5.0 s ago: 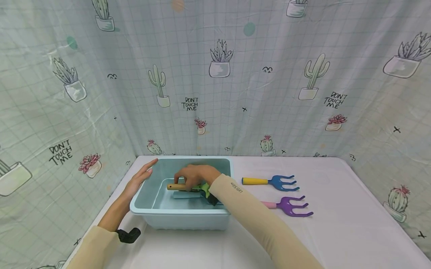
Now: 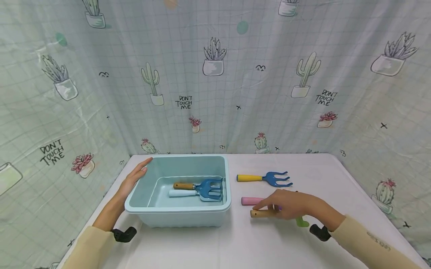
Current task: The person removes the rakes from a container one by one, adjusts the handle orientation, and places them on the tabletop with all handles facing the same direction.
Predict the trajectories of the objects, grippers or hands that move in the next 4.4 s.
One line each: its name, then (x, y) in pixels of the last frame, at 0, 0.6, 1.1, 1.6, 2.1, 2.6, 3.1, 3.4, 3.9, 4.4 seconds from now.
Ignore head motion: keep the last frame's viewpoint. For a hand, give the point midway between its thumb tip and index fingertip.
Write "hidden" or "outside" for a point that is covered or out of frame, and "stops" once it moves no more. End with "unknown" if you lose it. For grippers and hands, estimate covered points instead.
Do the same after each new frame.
green rake with wooden handle: (279, 214) (280, 229) (280, 228) stops
right hand: (262, 215) (264, 227) (263, 227) (259, 220) (250, 196) (241, 182) (223, 172) (213, 169) (194, 167) (179, 169)

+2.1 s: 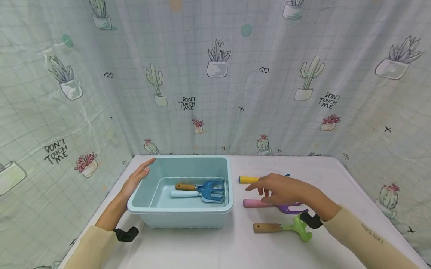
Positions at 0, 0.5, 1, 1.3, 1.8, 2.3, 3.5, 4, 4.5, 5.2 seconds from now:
right hand: (253, 198) (243, 184) (226, 173) (215, 170) (197, 168) (181, 170) (180, 182) (180, 185) stops

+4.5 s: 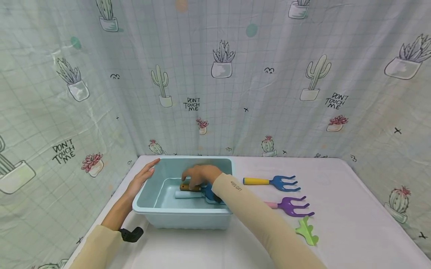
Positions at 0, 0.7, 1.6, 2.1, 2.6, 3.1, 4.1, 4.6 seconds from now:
blue rake with wooden handle: (203, 189) (203, 189) (203, 190) (202, 190) (202, 190) (200, 188) (195, 180) (197, 173)
right hand: (184, 186) (187, 187) (186, 188) (185, 188) (184, 188) (183, 186) (177, 180) (180, 173)

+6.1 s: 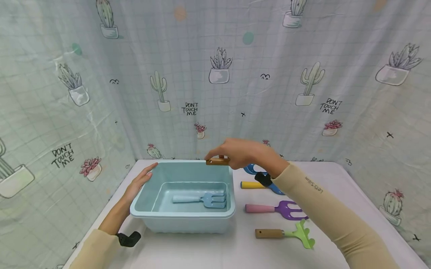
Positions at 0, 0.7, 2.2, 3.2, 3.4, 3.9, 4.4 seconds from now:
blue rake with wooden handle: (234, 163) (249, 162) (301, 164) (332, 169) (337, 172) (337, 178) (335, 182)
right hand: (217, 163) (230, 162) (274, 164) (302, 172) (306, 175) (311, 186) (311, 189)

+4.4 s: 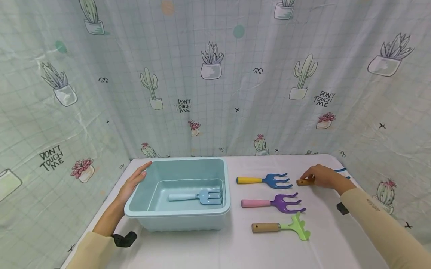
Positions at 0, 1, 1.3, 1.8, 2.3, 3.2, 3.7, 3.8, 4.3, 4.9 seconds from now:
blue rake with wooden handle: (325, 179) (325, 183) (316, 184) stops
right hand: (306, 182) (306, 184) (308, 179) (300, 172) (287, 163) (259, 155) (238, 155) (233, 156) (204, 161) (174, 173)

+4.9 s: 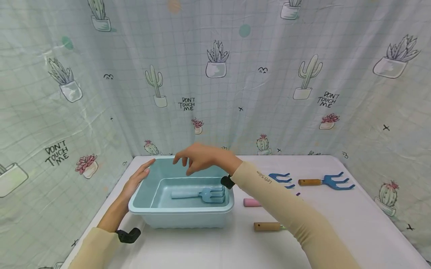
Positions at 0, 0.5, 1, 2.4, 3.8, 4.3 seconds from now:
right hand: (178, 171) (171, 180) (175, 185) (179, 194) (179, 192) (177, 190)

